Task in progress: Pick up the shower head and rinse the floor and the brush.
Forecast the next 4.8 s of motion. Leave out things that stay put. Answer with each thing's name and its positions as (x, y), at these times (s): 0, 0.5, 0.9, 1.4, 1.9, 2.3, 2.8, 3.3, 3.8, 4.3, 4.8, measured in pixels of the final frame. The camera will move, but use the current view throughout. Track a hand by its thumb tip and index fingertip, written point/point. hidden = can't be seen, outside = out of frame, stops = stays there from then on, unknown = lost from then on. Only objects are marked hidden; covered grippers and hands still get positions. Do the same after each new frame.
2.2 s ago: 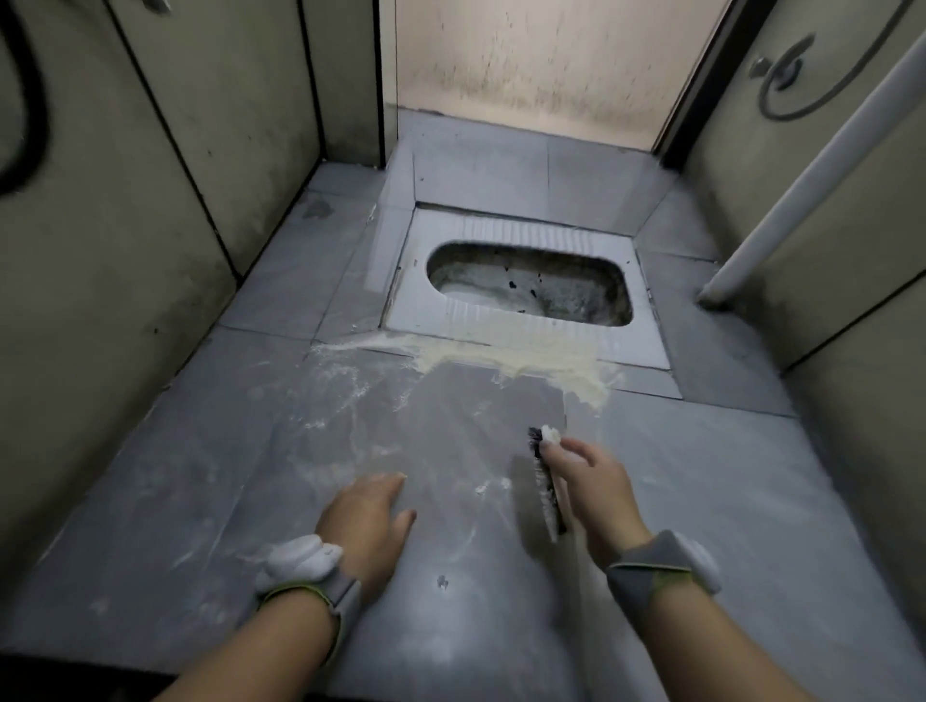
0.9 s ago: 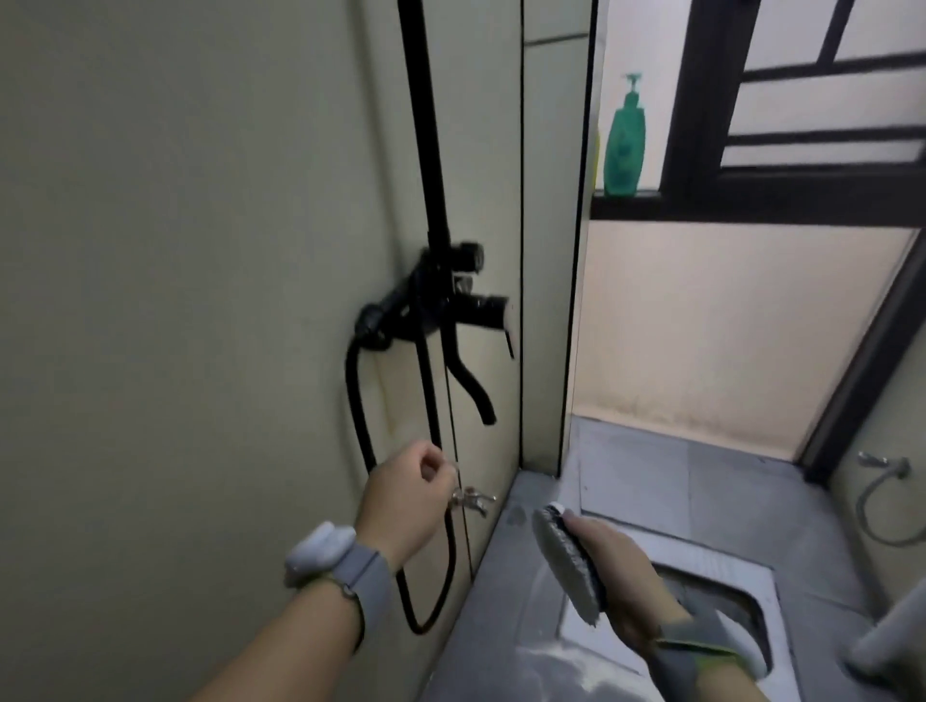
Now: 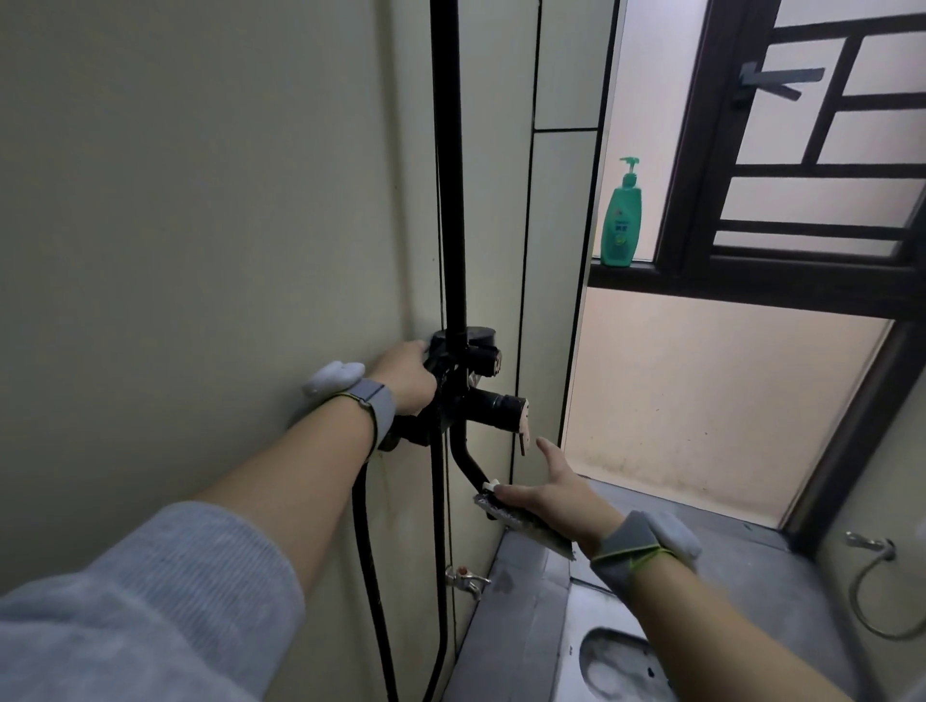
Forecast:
white scrub brush: (524, 521) (542, 517) (535, 526) (522, 510) (539, 502) (644, 576) outside outside outside outside outside
black handheld shower head: (443, 347) (437, 265) (399, 317) (452, 468) (457, 496) (502, 518) outside outside outside outside outside
left hand: (425, 376)/(429, 349) (414, 313)/(440, 304) (392, 381)/(388, 365) (429, 541)/(423, 514) (429, 555)/(426, 527) (480, 584)/(473, 556) outside outside outside outside outside
right hand: (492, 488)/(536, 435) (513, 480)/(554, 424) (494, 494)/(536, 434) (483, 478)/(524, 423) (512, 483)/(532, 439) (610, 535)/(639, 505) outside outside outside outside outside

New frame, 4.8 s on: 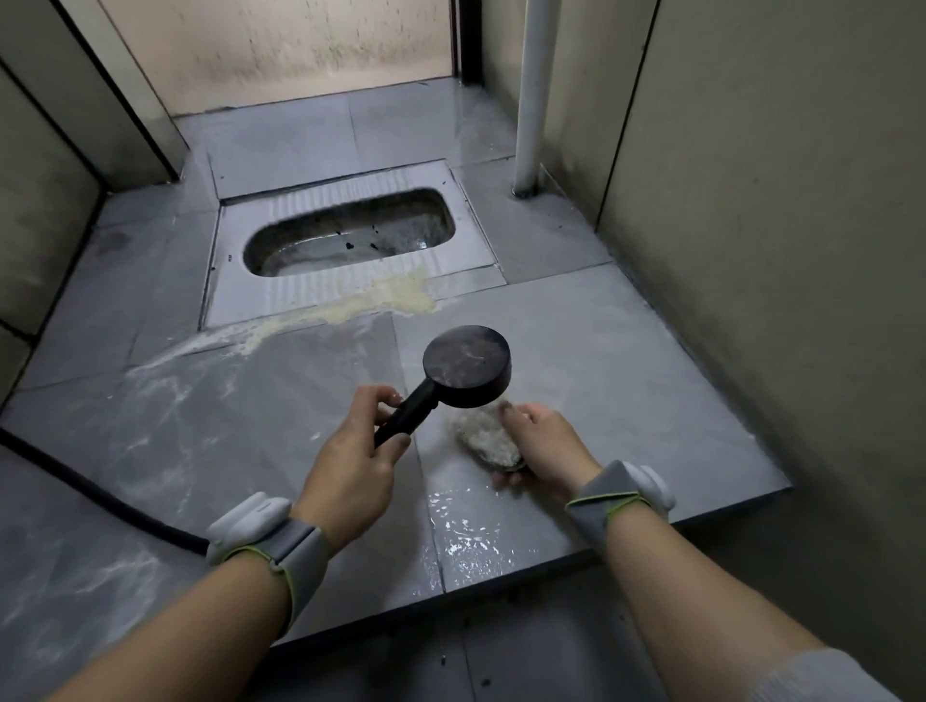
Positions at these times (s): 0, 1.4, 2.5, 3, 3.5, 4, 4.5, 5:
white scrub brush: (489, 436) (488, 414) (502, 423) (489, 393) (479, 425) (488, 405) (536, 408) (754, 490)
black handheld shower head: (449, 379) (427, 392) (438, 380) (410, 370) (403, 362) (422, 352) (467, 360) (623, 414)
left hand: (404, 429)/(403, 401) (391, 444)/(389, 418) (406, 434)/(401, 409) (382, 427)/(374, 401) (373, 421)/(363, 394) (392, 410)/(382, 381) (431, 412)/(426, 385) (562, 448)/(570, 415)
right hand: (499, 403)/(498, 431) (473, 412)/(501, 391) (496, 408)/(526, 385) (476, 404)/(512, 383) (483, 394)/(493, 394) (494, 381)/(498, 381) (525, 371)/(543, 375) (730, 468)/(774, 463)

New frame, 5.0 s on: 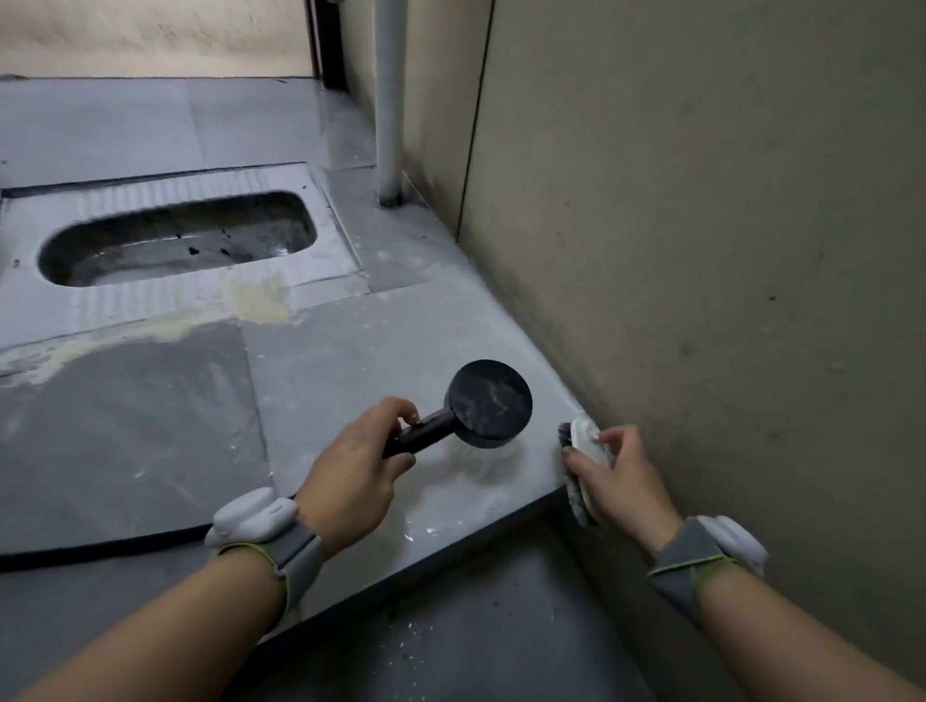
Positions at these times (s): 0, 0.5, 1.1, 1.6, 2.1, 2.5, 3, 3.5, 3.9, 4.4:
white scrub brush: (582, 468) (622, 496) (621, 455) (621, 441) (623, 438) (610, 440) (547, 439) (533, 416) (531, 414) (526, 406)
black handheld shower head: (467, 412) (534, 497) (561, 482) (560, 472) (549, 447) (537, 378) (500, 341) (489, 345) (507, 317) (472, 332)
left hand: (414, 452)/(419, 418) (473, 486)/(501, 470) (503, 457)/(534, 446) (503, 463)/(527, 447) (494, 427)/(523, 416) (488, 396)/(501, 372) (455, 363)/(462, 338) (437, 346)/(454, 327) (456, 324)/(471, 304) (424, 348)/(434, 326)
right hand: (563, 451)/(596, 442) (615, 468)/(635, 471) (609, 439)/(633, 431) (609, 426)/(632, 418) (613, 423)/(637, 416) (593, 431)/(623, 419) (534, 449)/(552, 414) (517, 432)/(535, 405) (516, 430)/(534, 404) (511, 419)/(531, 394)

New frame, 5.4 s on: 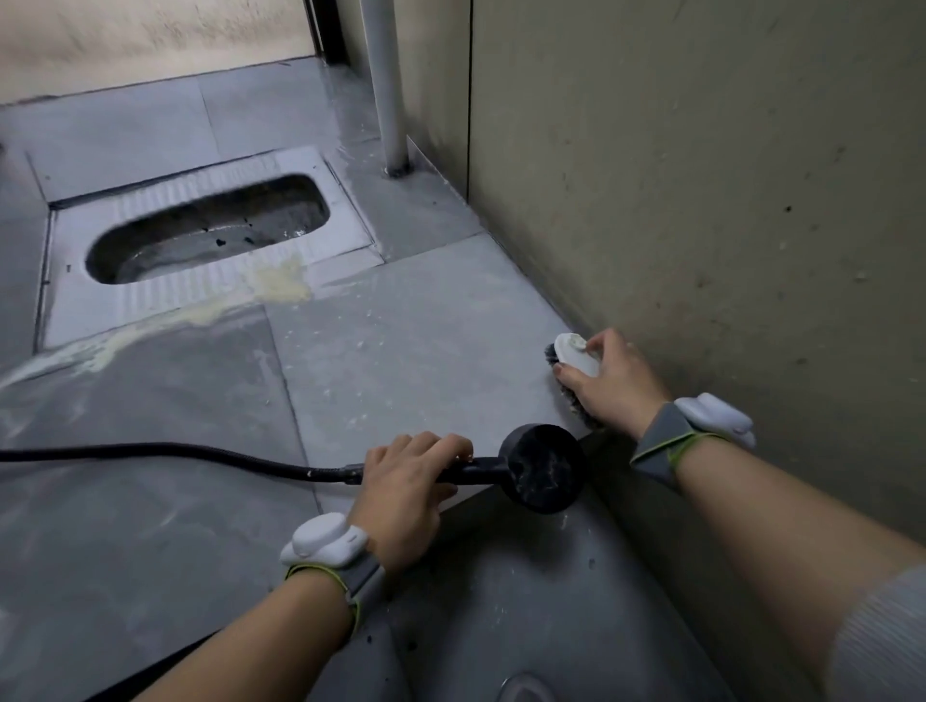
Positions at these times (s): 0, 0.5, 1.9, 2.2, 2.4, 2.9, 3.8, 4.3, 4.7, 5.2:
white scrub brush: (574, 365) (522, 380) (349, 377) (364, 294) (282, 302) (268, 282) (370, 303) (374, 308) (369, 307) (350, 317)
black handheld shower head: (515, 469) (405, 457) (218, 333) (259, 322) (245, 329) (229, 317) (289, 241) (299, 231) (286, 226) (211, 316)
left hand: (453, 480)/(470, 451) (340, 471)/(358, 441) (161, 356)/(167, 324) (206, 346)/(213, 314) (189, 351)/(199, 314) (180, 344)/(186, 303) (246, 264)/(249, 240) (253, 252)/(261, 227) (244, 246)/(252, 223) (151, 339)/(164, 308)
right hand: (556, 365)/(589, 346) (501, 383)/(534, 353) (337, 398)/(352, 358) (354, 310)/(365, 281) (282, 313)/(274, 293) (267, 294)/(258, 267) (364, 320)/(366, 285) (369, 325)/(369, 291) (366, 325)/(367, 291) (342, 333)/(353, 301)

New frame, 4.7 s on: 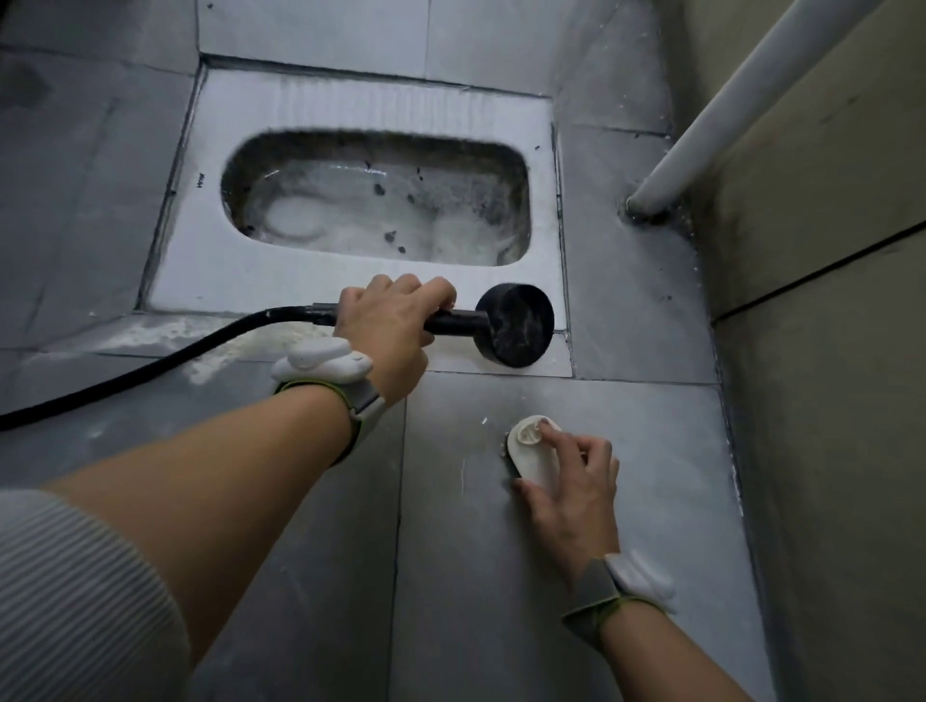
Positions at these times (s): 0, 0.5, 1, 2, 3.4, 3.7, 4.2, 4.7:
white scrub brush: (532, 453) (506, 465) (435, 472) (296, 352) (442, 442) (442, 442) (437, 443) (434, 447)
black handheld shower head: (489, 324) (351, 437) (330, 392) (211, 428) (370, 307) (325, 371) (400, 337) (254, 434)
left hand: (424, 323)/(448, 303) (270, 437)/(299, 408) (249, 394)/(264, 365) (139, 416)/(160, 379) (298, 332)/(302, 305) (248, 366)/(267, 343) (327, 332)/(341, 307) (159, 423)/(188, 397)
right hand: (517, 478)/(538, 427) (487, 485)/(518, 440) (417, 496)/(450, 445) (288, 378)/(298, 324) (424, 467)/(450, 406) (423, 467)/(449, 407) (418, 465)/(449, 407) (417, 472)/(442, 415)

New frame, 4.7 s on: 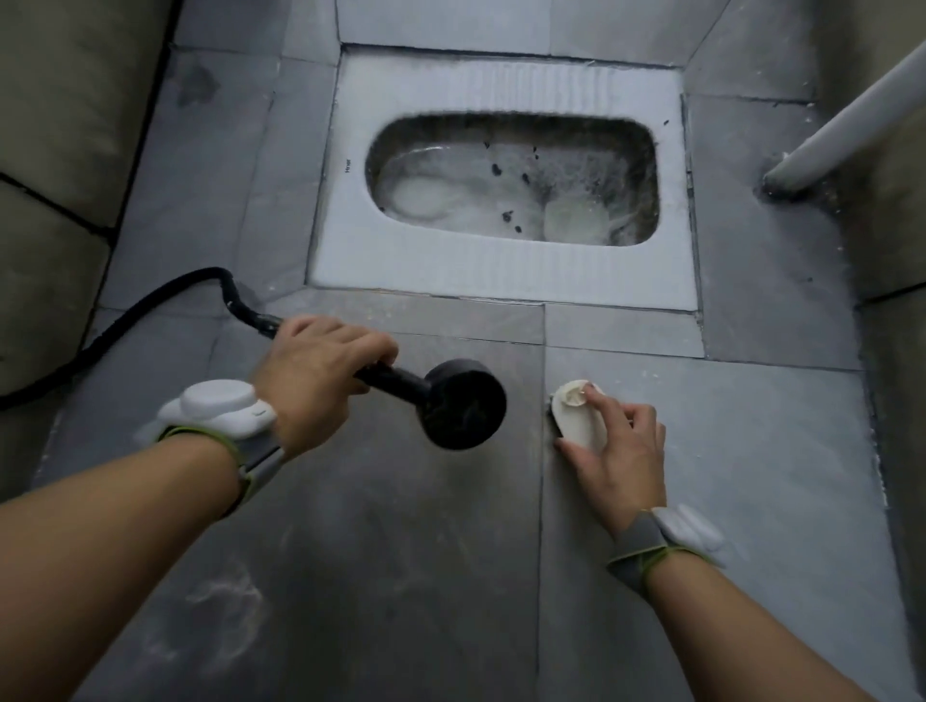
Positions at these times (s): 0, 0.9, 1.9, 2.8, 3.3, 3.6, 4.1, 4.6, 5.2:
white scrub brush: (577, 418) (375, 299) (508, 403) (639, 461) (816, 534) (855, 538) (895, 594) (762, 605) outside
black handheld shower head: (437, 397) (260, 396) (339, 333) (565, 442) (758, 567) (806, 553) (821, 560) (601, 623) outside
left hand: (360, 383)/(389, 362) (203, 369)/(233, 349) (265, 319)/(284, 294) (486, 420)/(518, 397) (665, 532)/(714, 523) (710, 520)/(761, 507) (732, 530)/(772, 517) (513, 609)/(556, 588) outside
right hand: (560, 440)/(585, 389) (363, 318)/(369, 268) (490, 424)/(513, 370) (611, 470)/(627, 417) (790, 541)/(822, 502) (830, 532)/(853, 501) (871, 573)/(894, 550) (738, 596)/(779, 567) outside

